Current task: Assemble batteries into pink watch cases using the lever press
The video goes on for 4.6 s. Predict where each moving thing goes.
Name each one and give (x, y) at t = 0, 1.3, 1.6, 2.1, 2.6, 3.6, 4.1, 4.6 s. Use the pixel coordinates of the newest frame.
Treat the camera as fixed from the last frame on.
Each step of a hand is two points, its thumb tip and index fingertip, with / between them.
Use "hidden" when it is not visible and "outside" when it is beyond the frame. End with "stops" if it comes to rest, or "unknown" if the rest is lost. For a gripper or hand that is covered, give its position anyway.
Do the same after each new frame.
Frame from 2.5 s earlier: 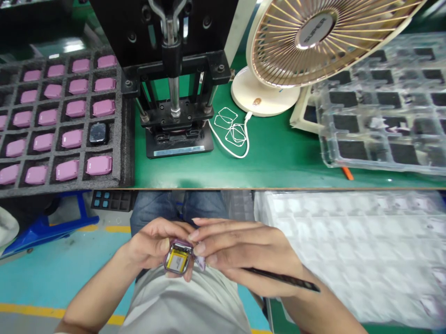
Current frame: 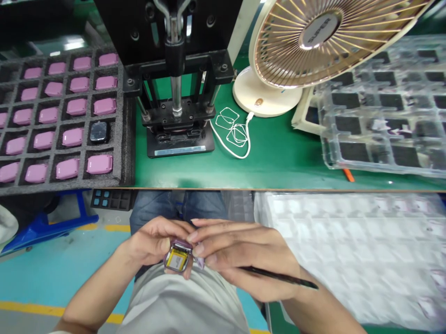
pink watch case with battery and back cover: (178, 258) (178, 256) (178, 251) (177, 254) (178, 254) (177, 252) stops
black tweezers: (275, 276) (272, 276) (271, 288) (267, 273) (266, 269) (265, 275) (264, 285) (263, 275)
left hand: (168, 245)/(192, 246) (167, 246)/(192, 244) (168, 238)/(192, 237) (167, 244)/(191, 240) (168, 243)/(192, 243) (167, 241)/(191, 240) stops
right hand: (213, 267)/(205, 269) (214, 267)/(206, 268) (206, 267)/(201, 260) (212, 263)/(204, 262) (212, 260)/(205, 259) (208, 261)/(203, 260) (204, 266)/(195, 256) (208, 264)/(202, 262)

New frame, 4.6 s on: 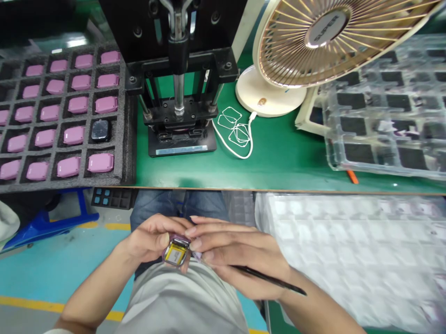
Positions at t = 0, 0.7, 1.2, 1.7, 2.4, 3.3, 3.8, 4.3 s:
black tweezers: (265, 277) (270, 292) (267, 280) (267, 281) (268, 285) (264, 299) (259, 279) (262, 296)
right hand: (209, 265)/(203, 263) (205, 267)/(196, 259) (212, 267)/(208, 266) (209, 268)/(202, 267) (208, 271)/(195, 262) (202, 261)/(190, 251) (205, 264)/(197, 265) (199, 256)/(192, 253)

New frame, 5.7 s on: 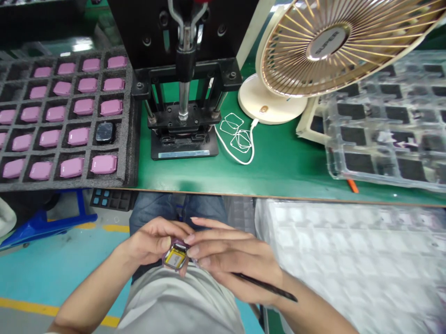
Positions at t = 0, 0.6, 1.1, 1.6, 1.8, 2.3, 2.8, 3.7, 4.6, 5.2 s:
black tweezers: (259, 283) (260, 287) (259, 295) (259, 281) (257, 278) (256, 272) (254, 275) (256, 281) (257, 283) (256, 294)
right hand: (208, 268)/(200, 269) (207, 270)/(202, 269) (202, 262)/(194, 262) (209, 264)/(201, 267) (207, 263)/(200, 268) (207, 258)/(205, 259) (206, 259)/(199, 260) (208, 260)/(202, 263) (208, 261)/(201, 265) (201, 261)/(195, 262)

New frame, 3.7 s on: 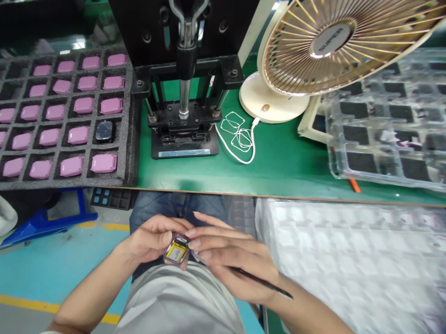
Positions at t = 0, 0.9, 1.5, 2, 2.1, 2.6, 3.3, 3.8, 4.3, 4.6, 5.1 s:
pink watch case with battery and back cover: (177, 250) (177, 250) (177, 249) (176, 250) (176, 250) (177, 247) (173, 242) (175, 237) (181, 222) stops
black tweezers: (256, 280) (257, 283) (256, 294) (258, 280) (257, 280) (259, 306) (249, 229) (220, 222) (225, 264) (224, 265) (225, 269)
left hand: (171, 236)/(191, 240) (172, 237)/(191, 239) (170, 234)/(190, 242) (171, 238)/(190, 240) (171, 237)/(190, 240) (172, 234)/(191, 239) (166, 230)/(191, 232) (166, 231)/(187, 223) (178, 232)/(179, 205) stops
right hand: (208, 259)/(202, 262) (209, 261)/(202, 264) (201, 261)/(195, 261) (208, 261)/(202, 265) (209, 261)/(201, 265) (201, 263)/(192, 256) (226, 221)/(214, 223) (195, 233)/(194, 226) (191, 238)/(187, 231) (193, 238)/(186, 232) (194, 239)/(186, 234)

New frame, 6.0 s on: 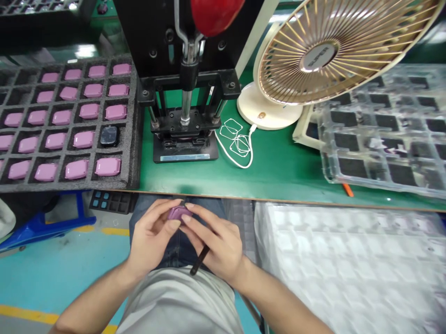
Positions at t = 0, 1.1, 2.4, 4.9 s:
pink watch case with battery and back cover: (179, 214) (191, 222) (188, 172) hidden
black tweezers: (200, 259) (210, 206) hidden hidden
press lever with red handle: (216, 13) (216, 13) (217, 28) hidden
left hand: (178, 221)/(177, 203) (176, 219)/(192, 219) (184, 170)/(194, 166) unknown
right hand: (190, 229)/(185, 217) (194, 210)/(203, 226) unknown

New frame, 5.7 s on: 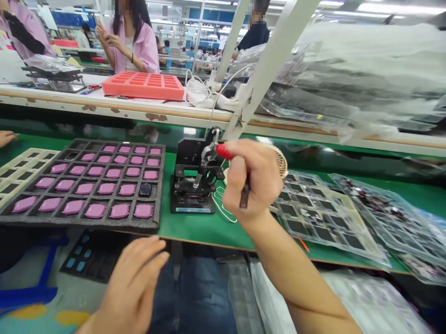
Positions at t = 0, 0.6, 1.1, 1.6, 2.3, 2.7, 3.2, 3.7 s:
black tweezers: (245, 190) (259, 229) (247, 249) (224, 283) (243, 265) (230, 272) (228, 276) (234, 267)
press lever with red handle: (226, 151) (222, 162) stops
white watch case with battery: hidden hidden (86, 162) (200, 240) (201, 249) (196, 249) (195, 248) (198, 246)
left hand: (150, 270)/(169, 256) (85, 150)/(79, 149) (97, 164)/(85, 156) (198, 242)/(196, 229) (209, 246)/(210, 249) (204, 248)/(204, 245) (204, 247)/(202, 241) (197, 243)/(205, 238)
right hand: (234, 162)/(226, 150) (246, 212)/(235, 220) (226, 238)/(219, 248) (203, 257)/(202, 238) (225, 257)/(222, 244) (208, 262)/(207, 250) (204, 265)/(203, 254) (214, 258)/(217, 251)

